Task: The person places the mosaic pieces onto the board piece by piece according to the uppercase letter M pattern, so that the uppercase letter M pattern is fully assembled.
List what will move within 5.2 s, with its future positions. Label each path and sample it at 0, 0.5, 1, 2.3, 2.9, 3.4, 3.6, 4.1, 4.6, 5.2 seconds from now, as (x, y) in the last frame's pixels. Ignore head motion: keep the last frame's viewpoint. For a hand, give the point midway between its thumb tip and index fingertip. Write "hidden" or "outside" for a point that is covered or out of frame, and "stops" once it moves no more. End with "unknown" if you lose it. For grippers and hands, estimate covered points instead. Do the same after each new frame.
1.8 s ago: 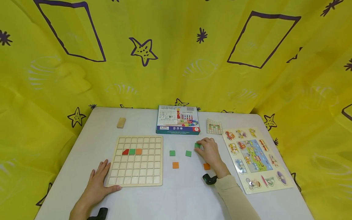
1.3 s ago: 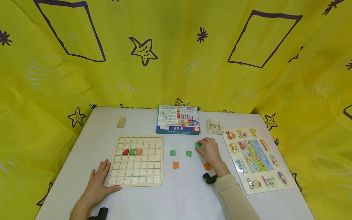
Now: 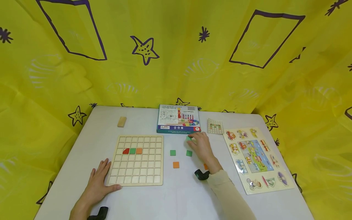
green square mosaic tile: (189, 139) (183, 137) (176, 137) (157, 142) (150, 147) (147, 150) stops
right hand: (190, 139) (184, 138) (177, 137) (157, 143) (150, 148) (147, 150) (147, 151) (146, 151) (146, 151) (151, 149)

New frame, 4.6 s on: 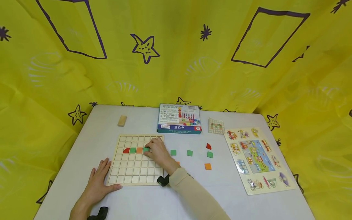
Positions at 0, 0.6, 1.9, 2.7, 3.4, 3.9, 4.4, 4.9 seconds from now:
right hand: (146, 151) (151, 148) (195, 141) (209, 143) (210, 145) (210, 147) (210, 146) (207, 144)

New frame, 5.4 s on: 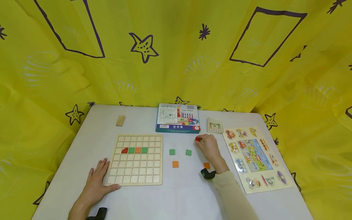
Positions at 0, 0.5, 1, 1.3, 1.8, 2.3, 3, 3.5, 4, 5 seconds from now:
red quarter-circle mosaic tile: (197, 139) (187, 136) (178, 135) (174, 136) (165, 142) (158, 146) (153, 148) (152, 149) stops
right hand: (198, 140) (188, 137) (178, 137) (174, 137) (164, 144) (157, 147) (152, 149) (151, 150) (151, 150) (160, 146)

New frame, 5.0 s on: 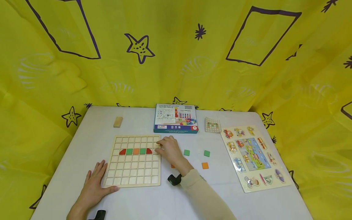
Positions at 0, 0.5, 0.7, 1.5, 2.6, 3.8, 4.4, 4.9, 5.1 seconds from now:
green square mosaic tile: (170, 153) (170, 153) (170, 153) (170, 152) (170, 151) (158, 145) (149, 147) (143, 149) (141, 150)
right hand: (158, 147) (167, 147) (170, 148) (173, 153) (172, 152) (160, 146) (151, 148) (145, 150) (142, 151)

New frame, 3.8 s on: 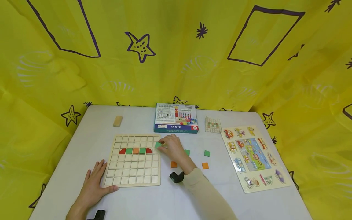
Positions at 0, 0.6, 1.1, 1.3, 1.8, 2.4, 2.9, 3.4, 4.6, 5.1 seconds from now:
green square mosaic tile: (158, 145) (149, 147) (143, 149) (141, 149) (135, 152) (129, 155) (124, 158) (123, 158) stops
right hand: (160, 146) (151, 148) (145, 150) (142, 151) (136, 153) (131, 156) (126, 158) stops

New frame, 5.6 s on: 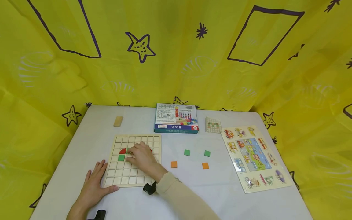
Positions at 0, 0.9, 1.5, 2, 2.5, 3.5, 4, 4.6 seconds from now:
green square mosaic tile: (187, 153) (187, 153) (187, 153) (187, 153) (187, 152) (187, 150) (182, 149) (168, 145)
right hand: (129, 156) (158, 148) (180, 148) (186, 151) (189, 154) (188, 152) (184, 149) (170, 146)

